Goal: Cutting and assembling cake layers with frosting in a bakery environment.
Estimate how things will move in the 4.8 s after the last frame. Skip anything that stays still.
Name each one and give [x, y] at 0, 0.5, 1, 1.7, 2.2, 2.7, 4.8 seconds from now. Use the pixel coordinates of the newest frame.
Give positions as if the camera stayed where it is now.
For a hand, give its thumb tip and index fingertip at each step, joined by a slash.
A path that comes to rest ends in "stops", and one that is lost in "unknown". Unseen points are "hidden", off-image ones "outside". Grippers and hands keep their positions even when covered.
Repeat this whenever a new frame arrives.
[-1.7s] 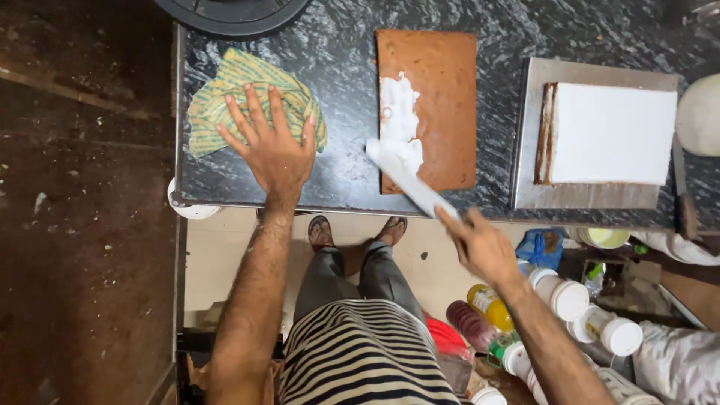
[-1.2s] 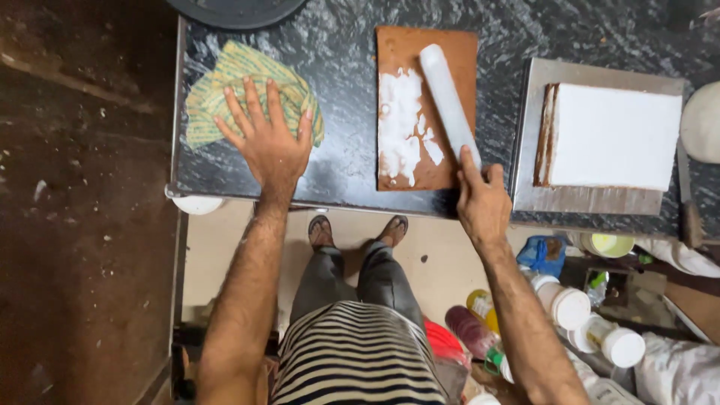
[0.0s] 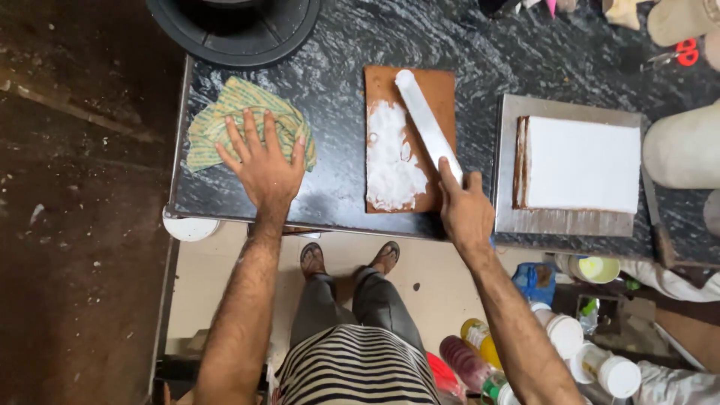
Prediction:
frosting spatula: [429, 129] [411, 187] [402, 213] [427, 213] [430, 183] [415, 233] hidden
green and yellow striped cloth: [248, 126] [248, 126] [248, 126] [248, 126] [248, 126] [253, 127] [370, 166]
left hand: [300, 137]/[266, 112] [300, 143]/[266, 117] [299, 142]/[266, 116] [298, 143]/[266, 118] [298, 141]/[266, 116] [288, 138]/[245, 117] [456, 357]/[440, 362]
right hand: [446, 185]/[441, 161] [440, 241]/[435, 218] [416, 273]/[416, 247] [436, 280]/[435, 255] [450, 245]/[448, 220] [451, 271]/[435, 248] unknown

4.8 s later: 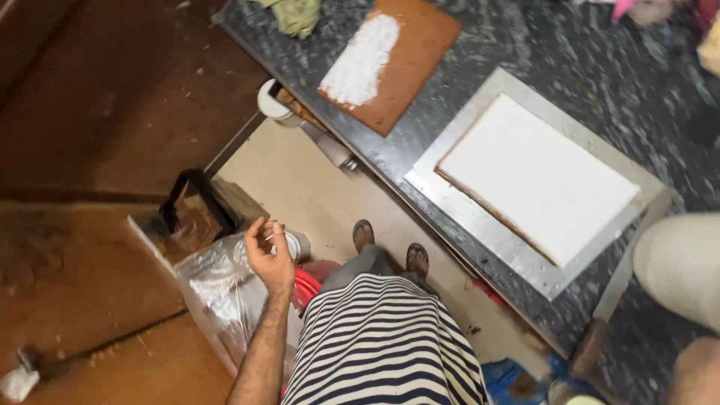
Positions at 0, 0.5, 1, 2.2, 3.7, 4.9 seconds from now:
clear plastic sheet: [231, 298] [231, 298] [231, 298] [217, 303] [220, 324] [224, 324]
left hand: [277, 227]/[264, 219] [256, 291]/[245, 284] [290, 369]/[287, 375] [393, 343]/[398, 343] [361, 369]/[366, 368] [310, 368]/[313, 367]

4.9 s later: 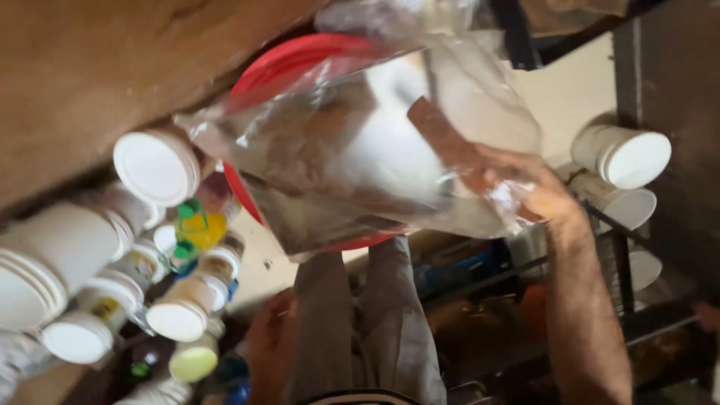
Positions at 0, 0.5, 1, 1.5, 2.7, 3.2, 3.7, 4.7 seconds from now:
clear plastic sheet: [388, 141] outside stops
long sponge cake strip: [467, 155] [545, 327] [480, 285] [613, 363] outside outside outside outside
left hand: [295, 310]/[291, 295] [508, 309]/[507, 301] [569, 399]/[558, 374] outside outside outside outside outside
right hand: [488, 184]/[475, 155] outside/[646, 396] outside outside outside outside outside outside

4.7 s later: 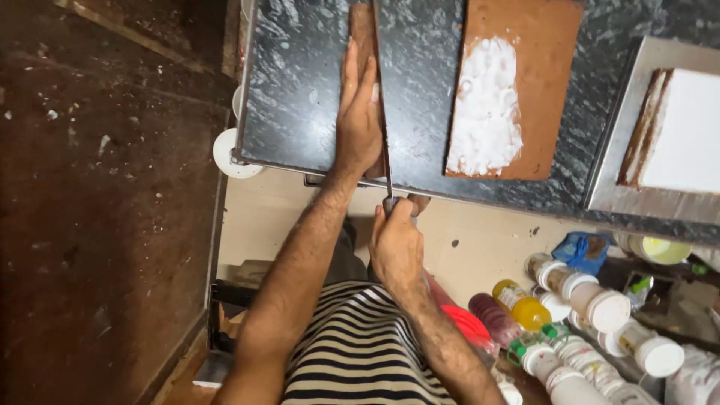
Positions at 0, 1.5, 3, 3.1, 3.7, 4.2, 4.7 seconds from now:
long knife with wooden handle: [384, 124] [382, 126] [604, 217] [613, 241] [433, 166] [393, 130] [390, 116]
long sponge cake strip: [369, 90] [368, 105] [331, 96] [331, 96] [328, 84] [364, 90] [377, 100]
thin cake crust trimming: hidden hidden [387, 225] [380, 202] hidden hidden hidden
left hand: [369, 91]/[371, 57] [368, 84]/[370, 47] [378, 221]/[375, 210] [367, 197]/[362, 187] [356, 117]/[315, 80] [383, 110]/[370, 68] [379, 86]/[385, 53]
right hand: [377, 209]/[394, 210] [377, 201]/[390, 202] [507, 327]/[513, 326] [518, 333]/[525, 332] [418, 255]/[436, 233] [380, 224]/[394, 214] [375, 211]/[391, 212]

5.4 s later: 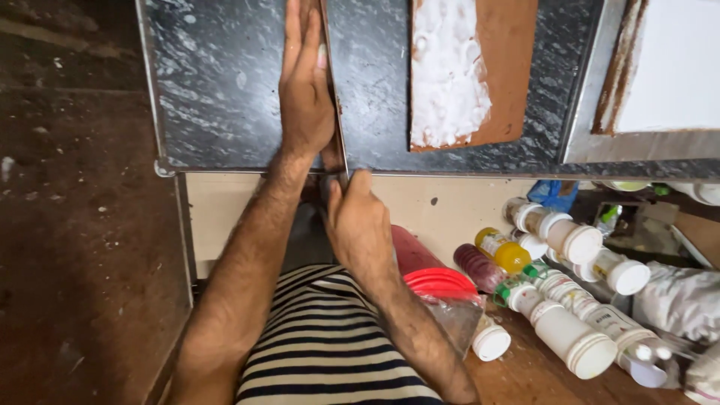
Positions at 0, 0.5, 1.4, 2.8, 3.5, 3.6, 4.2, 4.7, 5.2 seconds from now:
long knife with wooden handle: [335, 96] [343, 109] [351, 104] [460, 32] [460, 32] [460, 32] [424, 10] [384, 10] [384, 10]
long sponge cake strip: [323, 81] [330, 88] [326, 68] [297, 36] stops
thin sponge cake slice: hidden hidden hidden [368, 178] [442, 78] [436, 73] [435, 82] [436, 65] [432, 74]
left hand: [316, 53]/[313, 11] [318, 51]/[317, 10] [318, 47]/[311, 3] [351, 141]/[319, 111] outside [450, 4]/outside [404, 124]/[405, 86] [414, 80]/[424, 33] [433, 74]/[440, 20]
right hand: [335, 182]/[355, 186] [339, 194]/[359, 194] [347, 196]/[363, 193] [379, 202]/[376, 195] [445, 109]/[458, 96] [441, 110]/[465, 88] [432, 173]/[456, 119] [440, 165]/[441, 126] [436, 156]/[437, 135]

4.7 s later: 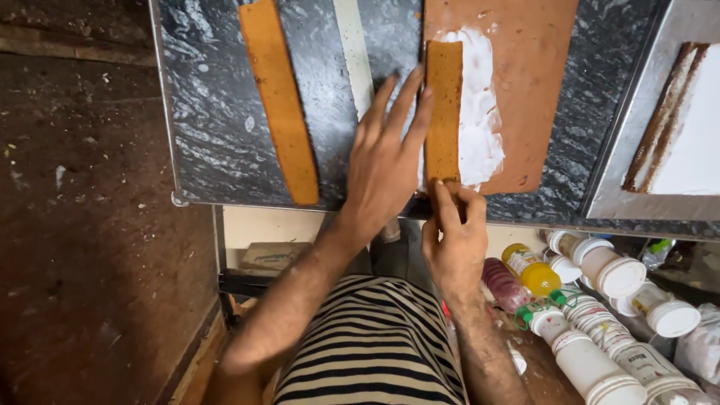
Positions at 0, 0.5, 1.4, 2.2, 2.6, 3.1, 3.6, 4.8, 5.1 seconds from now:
long knife with wooden handle: [361, 90] [361, 90] [361, 90] [361, 90] [352, 124] [342, 162] [343, 158] [352, 160] [349, 153]
long sponge cake strip: [279, 104] [279, 104] [279, 104] [279, 104] [303, 109] [326, 113] [335, 110] [344, 130] [342, 126]
left hand: [413, 135]/[423, 93] [435, 128]/[443, 77] [440, 226]/[450, 127] [445, 168]/[412, 60] [318, 123]/[283, 67] [331, 90]/[327, 47] [333, 80]/[334, 37] [335, 78]/[343, 63] [331, 76]/[336, 45]
right hand: [436, 219]/[438, 183] [433, 208]/[433, 191] [455, 251]/[453, 236] [525, 230]/[551, 202] [368, 232]/[389, 187] [352, 248]/[369, 225] [351, 240]/[367, 238] [347, 222]/[366, 225] [345, 225]/[363, 227]

